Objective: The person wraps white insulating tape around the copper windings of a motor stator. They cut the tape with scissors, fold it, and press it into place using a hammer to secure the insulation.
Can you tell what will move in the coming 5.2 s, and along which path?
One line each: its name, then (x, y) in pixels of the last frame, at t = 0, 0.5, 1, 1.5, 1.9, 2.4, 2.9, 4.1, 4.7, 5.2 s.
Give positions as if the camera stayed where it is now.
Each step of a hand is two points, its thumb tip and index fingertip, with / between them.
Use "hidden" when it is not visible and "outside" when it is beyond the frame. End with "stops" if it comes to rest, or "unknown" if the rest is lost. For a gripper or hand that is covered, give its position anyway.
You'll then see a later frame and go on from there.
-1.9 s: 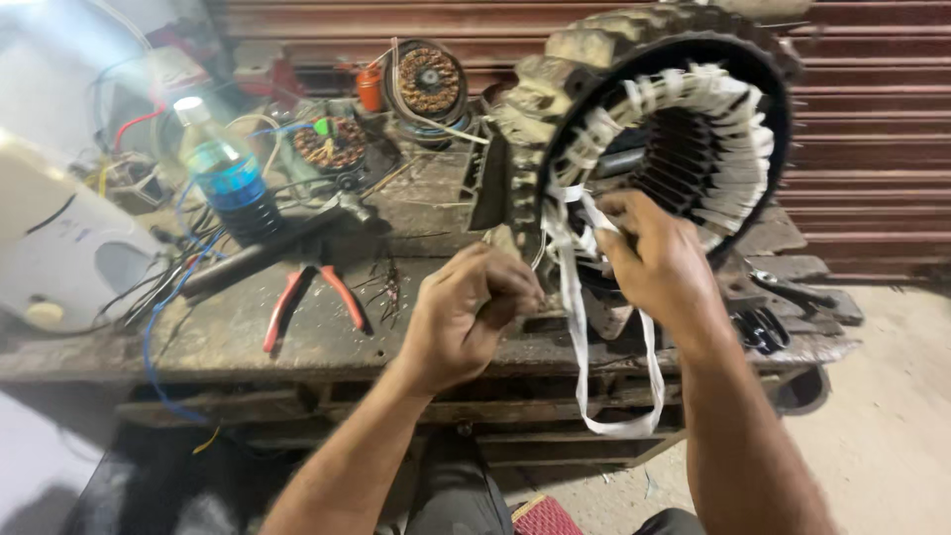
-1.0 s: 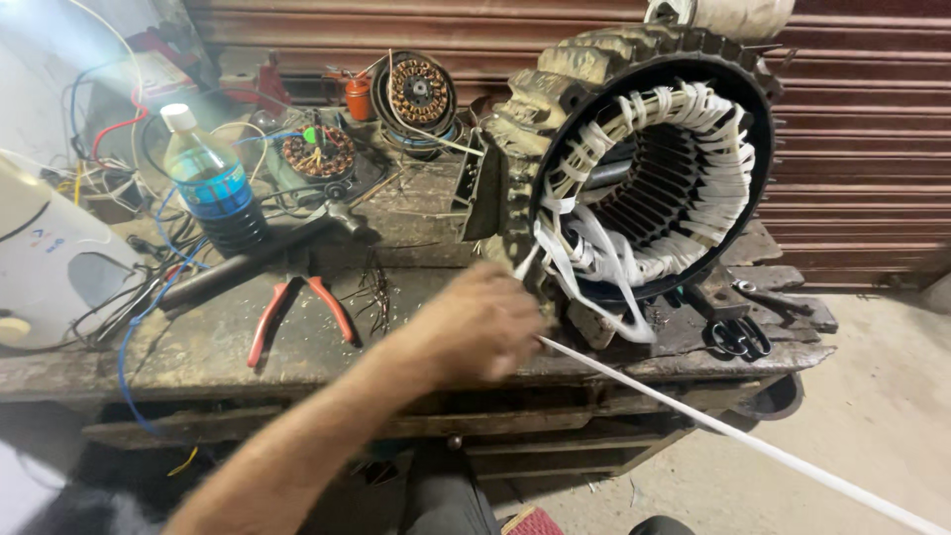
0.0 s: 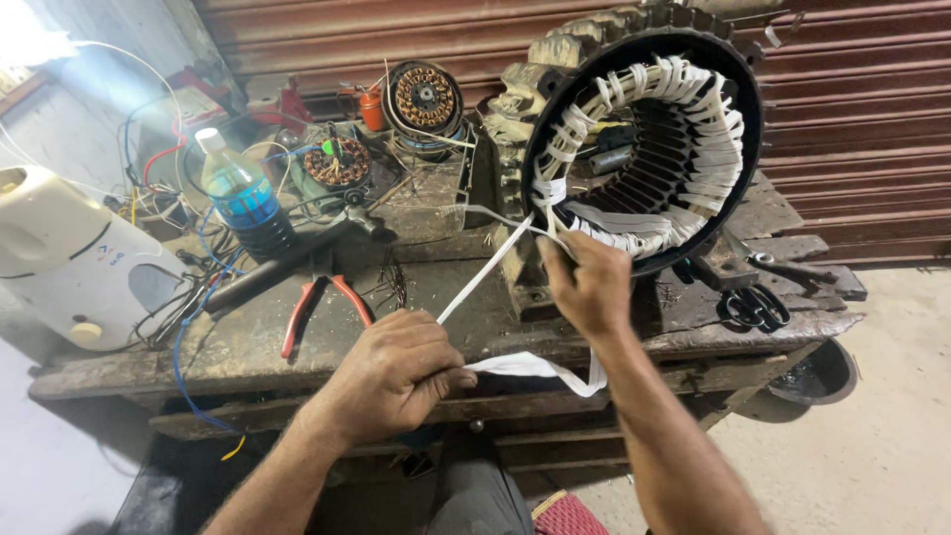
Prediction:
white insulating tape strip: (520, 364) (535, 406) (592, 410) (590, 404) (586, 437) (593, 451) (652, 370) (585, 409) (591, 400) (591, 400)
bent wire lacing needle: (498, 215) (574, 277) (620, 191) (600, 187) (593, 197) (578, 197) hidden (667, 318) (629, 334) (633, 348)
white sleeved lead wire bundle: (557, 238) (548, 247) (548, 247) (548, 247) (548, 247) (548, 247) (628, 150) hidden (516, 118) (518, 127)
left hand: (473, 385)/(450, 377) (494, 404)/(493, 383) (525, 177)/(518, 183) (545, 238)/(535, 184) (569, 226)/(540, 177) (520, 165)/(522, 164) (528, 65)/(502, 37) (538, 206)/(532, 205) (490, 82)/(478, 74) (431, 82)/(439, 66)
right hand: (549, 239)/(551, 253) (616, 278)/(609, 268) (663, 237)/(663, 211) (634, 222)/(628, 202) (633, 244)/(611, 226) (604, 217)/(591, 205) (864, 98)/(846, 92) (703, 357)/(694, 350) (662, 372)/(654, 367) (665, 383)/(654, 377)

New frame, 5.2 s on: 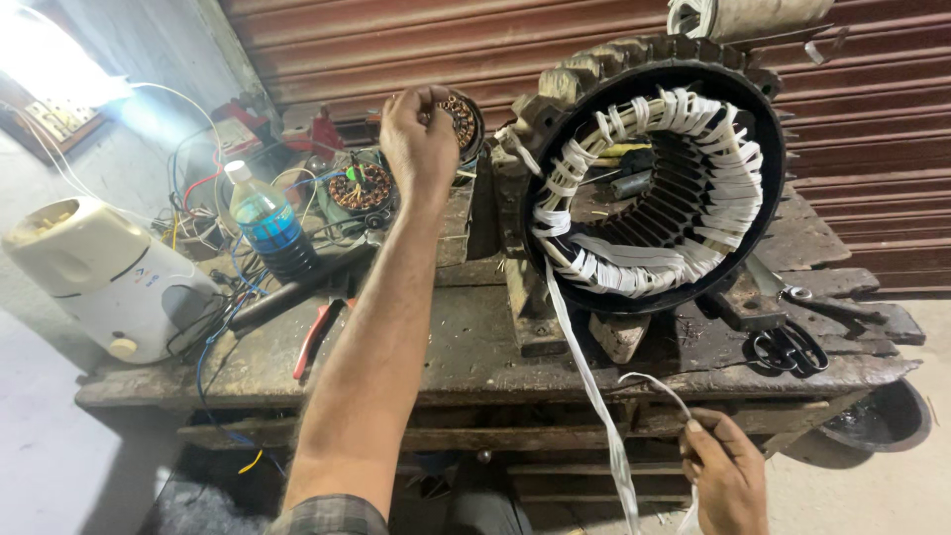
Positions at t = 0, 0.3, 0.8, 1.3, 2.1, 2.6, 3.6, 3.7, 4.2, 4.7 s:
white insulating tape strip: (612, 438) (635, 442) (651, 375) (632, 357) (621, 342) (622, 334) (631, 338) stops
bent wire lacing needle: (660, 385) (685, 343) (640, 233) (642, 224) (630, 227) (628, 225) (617, 216) (615, 214) (626, 212) (620, 216)
left hand: (443, 115)/(450, 100) (462, 167)/(465, 153) (570, 310)/(589, 285) (556, 319)/(569, 310) (558, 324)/(560, 316) (576, 314)/(556, 324) (585, 311)/(563, 323) stops
right hand: (694, 425)/(683, 417) (725, 394)/(720, 381) (683, 276)/(678, 255) (677, 270)/(681, 244) (668, 278)/(670, 246) (667, 277)/(668, 247) (646, 262)/(636, 225) (642, 259)/(632, 219) (646, 260)/(641, 228) (638, 258)/(629, 229)

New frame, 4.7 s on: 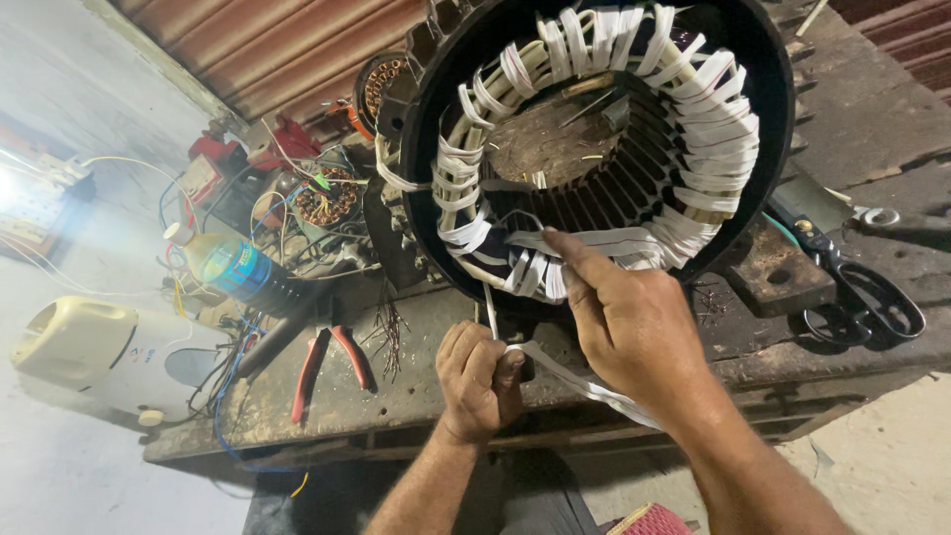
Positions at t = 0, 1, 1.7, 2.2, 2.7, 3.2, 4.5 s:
white insulating tape strip: (576, 383) (590, 435) (557, 518) outside (465, 460) (336, 470) (476, 355)
bent wire lacing needle: (530, 218) (527, 217) (454, 316) (380, 417) (430, 423) (840, 406) (543, 331)
left hand: (522, 347)/(502, 358) (516, 351)/(496, 363) (452, 301)/(438, 277) (379, 470)/(369, 468) (279, 508)/(365, 445) (275, 423)/(243, 442) (459, 271)/(447, 260)
right hand: (564, 272)/(548, 231) (550, 234)/(552, 219) (540, 230)/(546, 195) (509, 381)/(501, 297) outside outside (525, 403)/(515, 391)

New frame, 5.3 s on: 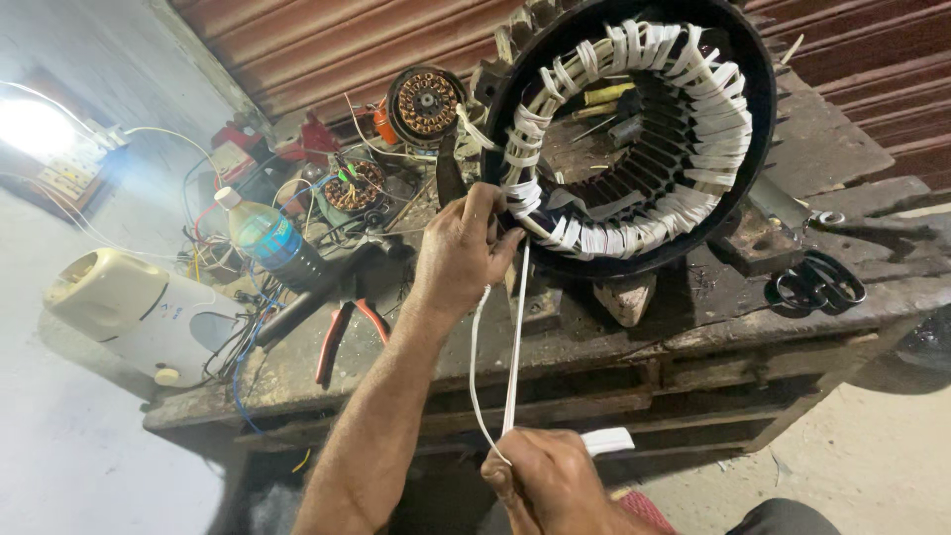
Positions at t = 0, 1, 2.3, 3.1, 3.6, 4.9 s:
white insulating tape strip: (513, 379) (561, 327) (545, 340) (549, 360) (575, 397) (573, 426)
bent wire lacing needle: (474, 372) (603, 340) (561, 178) hidden hidden (481, 452)
left hand: (519, 236)/(496, 209) (548, 350)/(556, 332) (471, 255)/(480, 271) (486, 291)/(473, 225) (507, 286)/(506, 253) outside
right hand: (488, 466)/(506, 474) (629, 401)/(622, 366) (594, 212)/(579, 200) (594, 219)/(596, 221) (578, 227)/(583, 221) (605, 387)/(574, 386)

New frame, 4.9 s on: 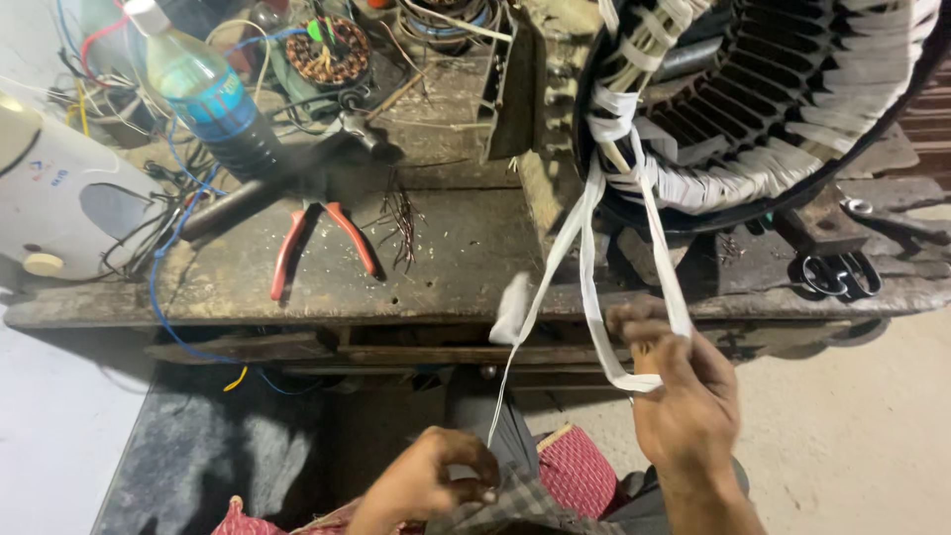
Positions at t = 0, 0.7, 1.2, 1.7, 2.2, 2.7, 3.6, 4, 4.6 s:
white insulating tape strip: (632, 380) (690, 356) (637, 380) (511, 340) (493, 301) (476, 331) (593, 301) (579, 223) (578, 224)
bent wire lacing needle: (501, 398) (398, 281) (318, 190) stops
left hand: (492, 499)/(493, 485) (439, 500)/(436, 488) (459, 271)/(454, 246) (500, 443)/(530, 397) (459, 351)/(474, 324) (401, 493)/(367, 465) (578, 184)/(551, 175) (544, 245)/(531, 245) (557, 261)/(579, 231)
right hand: (680, 343)/(634, 337) (676, 386)/(634, 384) (624, 418)/(587, 397) (565, 416)/(569, 404) (514, 338)/(527, 328) (602, 213)/(579, 211) (610, 362)/(608, 346) (607, 270)/(600, 267) (600, 226)/(595, 230)

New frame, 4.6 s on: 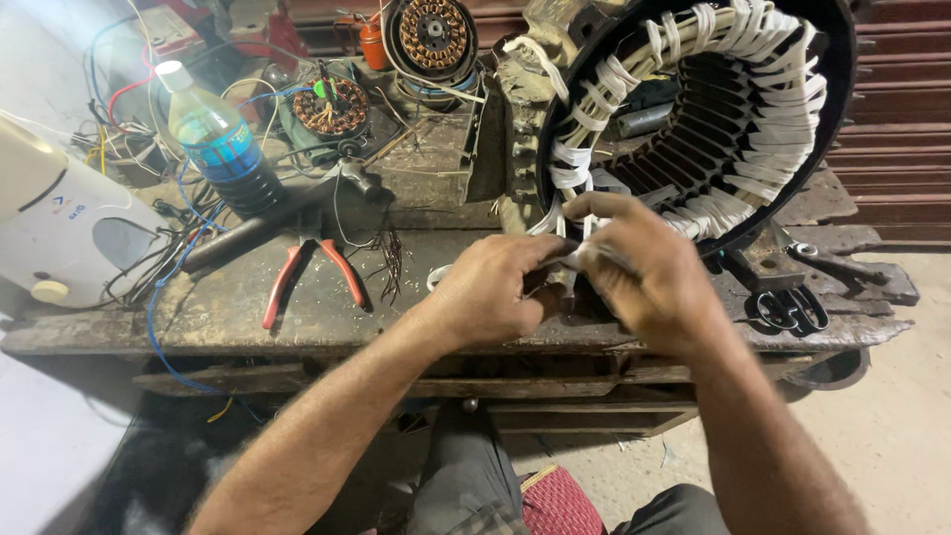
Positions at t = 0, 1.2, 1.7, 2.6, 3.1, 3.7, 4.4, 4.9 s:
white insulating tape strip: (565, 253) (558, 233) (537, 218) (587, 231) (562, 217) (461, 249) (512, 282) (512, 282)
left hand: (545, 285)/(566, 259) (546, 239)/(555, 241) (508, 230)/(524, 212) (575, 284)/(580, 278) (588, 297)/(577, 291) (578, 267)/(589, 242) (396, 247)/(393, 237) (214, 251)/(222, 222)
right hand: (583, 254)/(580, 258) (611, 256)/(612, 259) (681, 221)/(689, 257) (627, 240)/(621, 248) (613, 212)/(600, 239) (666, 162)/(655, 172) (616, 417)/(620, 409) unknown

